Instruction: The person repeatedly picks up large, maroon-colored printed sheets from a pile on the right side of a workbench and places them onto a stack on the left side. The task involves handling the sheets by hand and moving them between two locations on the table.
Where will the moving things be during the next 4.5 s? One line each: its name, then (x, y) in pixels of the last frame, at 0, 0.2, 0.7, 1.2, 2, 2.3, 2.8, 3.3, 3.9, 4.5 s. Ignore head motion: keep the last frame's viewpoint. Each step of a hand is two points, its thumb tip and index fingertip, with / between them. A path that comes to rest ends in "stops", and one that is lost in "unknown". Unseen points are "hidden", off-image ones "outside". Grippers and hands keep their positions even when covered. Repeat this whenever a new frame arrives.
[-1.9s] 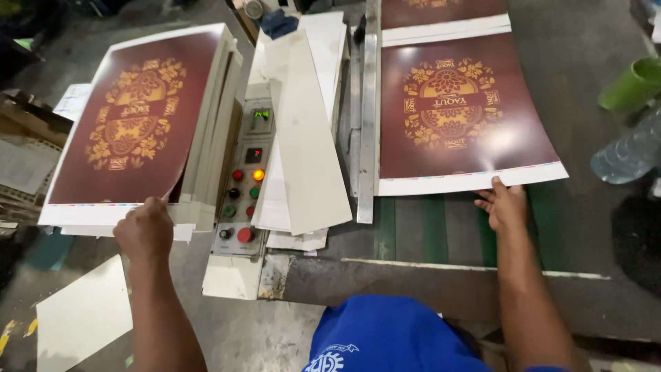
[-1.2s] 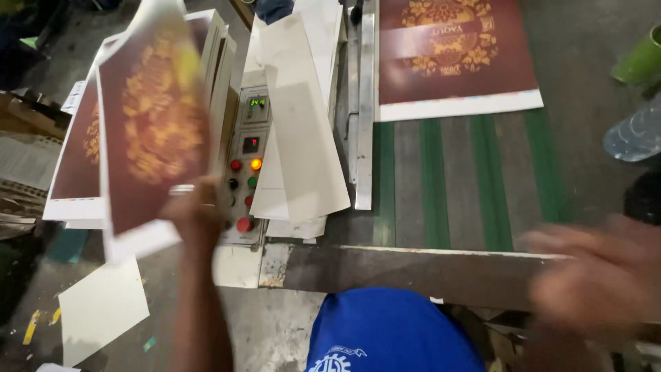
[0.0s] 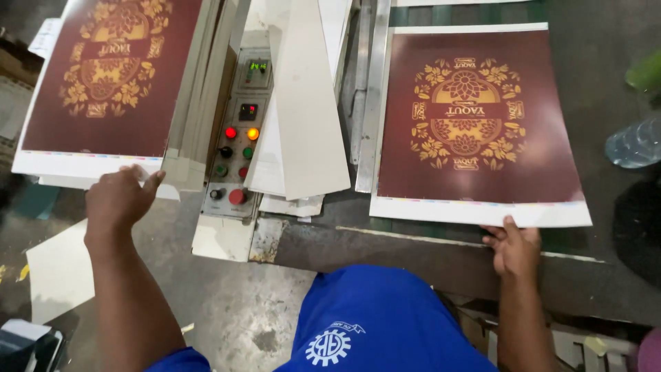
maroon printed sheet: (468, 116) (470, 80) (465, 48) (465, 48) (465, 48) (465, 48) (465, 48) hidden hidden hidden
maroon printed sheet: (112, 56) (111, 52) (113, 58) (127, 58) (429, 108) (489, 111) (465, 50) outside hidden hidden
maroon printed sheet: hidden hidden hidden hidden (125, 38) (125, 38) (125, 54) (223, 72) (457, 114) (473, 80)
maroon printed sheet: hidden hidden hidden hidden hidden hidden hidden (82, 48) (82, 48) (129, 44)
left hand: (162, 173)/(140, 181) (138, 168)/(139, 176) (131, 161)/(124, 169) (142, 153)/(147, 160) (214, 147)/(173, 128) (173, 154)/(143, 146) (148, 161)/(143, 177) (338, 183)/(329, 187) (191, 148)/(147, 131) (152, 158)/(145, 159)
right hand: (508, 217)/(510, 210) (503, 163)/(503, 158) unknown

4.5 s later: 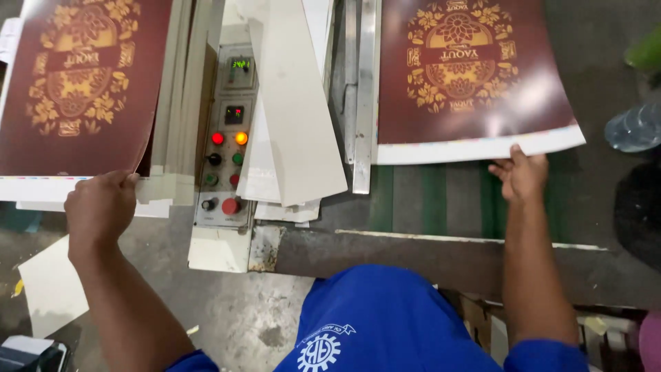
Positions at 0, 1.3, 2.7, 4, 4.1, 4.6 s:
maroon printed sheet: (463, 60) (413, 19) hidden hidden hidden hidden
maroon printed sheet: (85, 62) (459, 123) (464, 43) hidden hidden hidden
maroon printed sheet: hidden (80, 61) (162, 102) (475, 76) (468, 63) outside
maroon printed sheet: hidden hidden (32, 97) (89, 62) (85, 66) (80, 74)
left hand: (133, 176)/(126, 177) (145, 169)/(104, 171) (245, 170)/(239, 182) (148, 182)/(144, 200) (160, 186)/(147, 204) (135, 171)/(123, 183)
right hand: (514, 145)/(514, 138) (521, 236)/(526, 228) (381, 224)/(376, 198) (510, 188)/(517, 179) (505, 165)/(511, 156) (467, 175)/(474, 161)

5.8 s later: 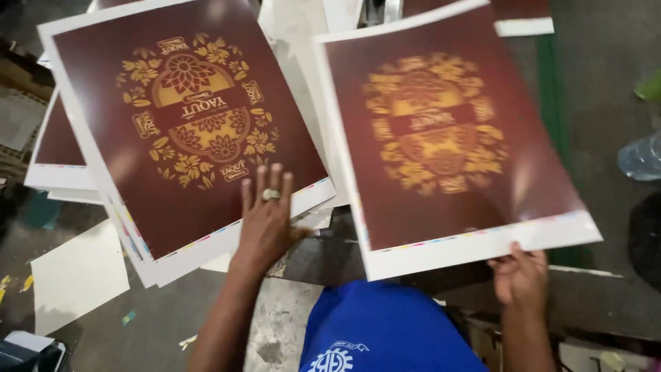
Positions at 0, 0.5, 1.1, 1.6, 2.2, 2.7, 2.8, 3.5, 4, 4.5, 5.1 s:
maroon printed sheet: (436, 126) (492, 112) (476, 35) (476, 35) (476, 35) hidden hidden hidden hidden hidden hidden
maroon printed sheet: (196, 114) (225, 100) (237, 109) (466, 123) (485, 121) (496, 21) (496, 21) (496, 21) (496, 21) (496, 21) hidden
maroon printed sheet: hidden (100, 85) (100, 85) (194, 86) (211, 97) (325, 121) (355, 124) (482, 167) (495, 158) (488, 121) (494, 34)
maroon printed sheet: (57, 139) (57, 139) (57, 139) (57, 139) (57, 139) (57, 139) (57, 139) (57, 139) (127, 78) (192, 153) (297, 152)
left hand: (315, 229)/(289, 173) (256, 201)/(255, 194) (293, 229)/(293, 214) (312, 221)/(296, 171) (252, 182)/(252, 174) (385, 240)/(384, 225) (390, 244)/(387, 222) (182, 173)/(151, 171) (132, 157)/(128, 177) (280, 202)/(278, 207) (408, 250)/(401, 230)
right hand: (513, 243)/(514, 237) (531, 211)/(537, 202) (440, 194)/(439, 177) (525, 251)/(532, 243) (530, 227)/(534, 219) (414, 236)/(411, 219) (420, 228)/(414, 219) (543, 283)/(548, 275) (528, 265)/(537, 256) (528, 211)/(528, 204) (402, 248)/(400, 240)

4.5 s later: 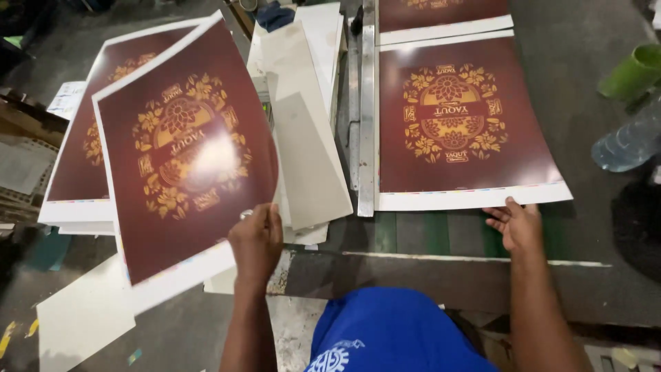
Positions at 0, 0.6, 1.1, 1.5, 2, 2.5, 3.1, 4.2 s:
maroon printed sheet: (454, 116) (424, 29) (424, 29) (424, 29) (424, 29) (424, 29) hidden hidden
maroon printed sheet: (191, 150) (281, 147) (440, 146) (472, 167) (452, 125) (421, 53) stops
maroon printed sheet: (83, 150) (83, 150) (83, 150) (133, 99) (126, 107) (214, 159) (395, 139) (455, 115)
maroon printed sheet: hidden hidden hidden hidden (59, 108) (59, 108) (59, 108) (141, 102)
left hand: (273, 206)/(272, 212) (396, 239)/(387, 220) (169, 202)/(125, 206) (152, 208)/(149, 219) (119, 186)/(107, 203) (333, 212)/(325, 222) (225, 181)/(201, 172) (143, 183)/(132, 199)
right hand: (509, 200)/(508, 193) (396, 248)/(393, 241) (508, 254)/(512, 246) (548, 277)/(553, 269) (503, 208)/(505, 203) (400, 243)/(394, 222) (470, 235)/(472, 227) (506, 197)/(507, 191)

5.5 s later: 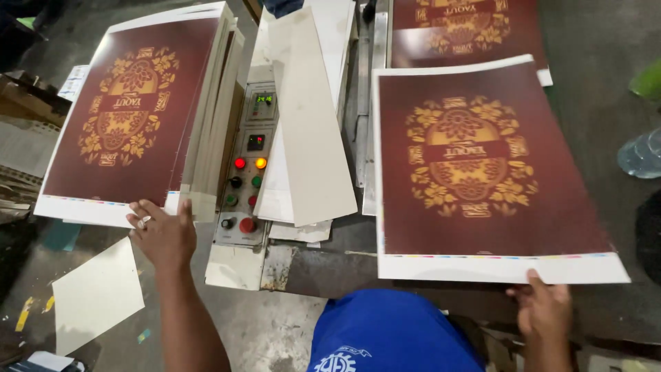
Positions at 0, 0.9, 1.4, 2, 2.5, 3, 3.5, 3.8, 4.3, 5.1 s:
maroon printed sheet: (470, 157) (478, 104) outside outside outside outside outside hidden hidden hidden
maroon printed sheet: (130, 105) (134, 112) (122, 140) (83, 140) (253, 162) (440, 134) (460, 49) (434, 16) stops
maroon printed sheet: hidden hidden hidden (156, 144) (156, 144) (111, 142) (133, 172) (134, 171) (126, 205) (165, 192)
maroon printed sheet: hidden hidden hidden hidden hidden hidden hidden hidden (275, 222) (372, 137)
left hand: (184, 200)/(139, 198) (164, 202)/(158, 219) (173, 218)/(159, 230) (136, 185)/(135, 198) (306, 234)/(291, 209) (188, 231)/(183, 233) (207, 215)/(188, 236) (218, 210)/(213, 222) (263, 200)/(260, 218) (144, 294)/(147, 301)
right hand: (531, 269)/(540, 262) (520, 199)/(518, 194) (477, 246)/(473, 232) (395, 235)/(388, 219) (416, 224)/(422, 209) (525, 231)/(533, 223) (500, 127)/(497, 126) (463, 175)/(466, 163) (313, 258)/(298, 231) (530, 223)/(531, 216)

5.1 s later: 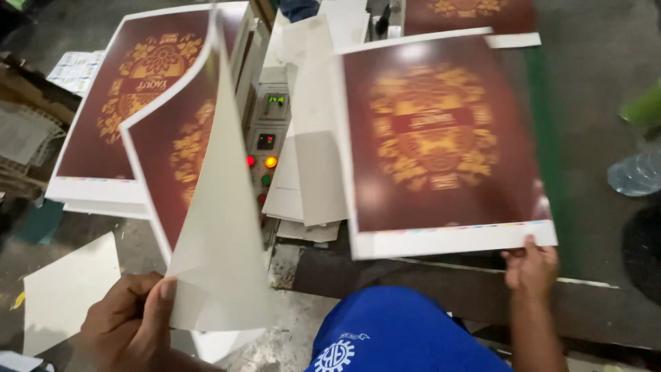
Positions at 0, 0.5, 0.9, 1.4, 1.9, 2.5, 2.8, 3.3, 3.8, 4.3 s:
maroon printed sheet: (196, 176) (184, 189) (191, 188) (230, 134) (447, 105) (474, 62) (493, 18) stops
maroon printed sheet: (436, 128) (476, 85) outside outside outside outside outside hidden hidden hidden
maroon printed sheet: (145, 85) (145, 85) (145, 85) (145, 85) (145, 85) (152, 61) (152, 55) (273, 136) (436, 130) (475, 127)
maroon printed sheet: hidden hidden hidden hidden hidden hidden (211, 63) (211, 63) (211, 63) (147, 79)
left hand: (169, 277)/(170, 285) (260, 255)/(254, 265) (305, 232)/(297, 244) (412, 192)/(397, 193) (194, 177)/(144, 174) (158, 187)/(155, 201) (170, 176)/(168, 191) (389, 192)/(379, 194) (208, 178)/(176, 181) (151, 180)/(146, 196)
right hand: (527, 233)/(528, 226) (556, 168)/(555, 166) (527, 140)/(529, 136) (384, 226)/(384, 219) (525, 222)/(529, 217) (501, 168)/(504, 163) (482, 167)/(485, 160) (370, 224)/(365, 210) (513, 228)/(514, 221) (525, 223)/(531, 215)

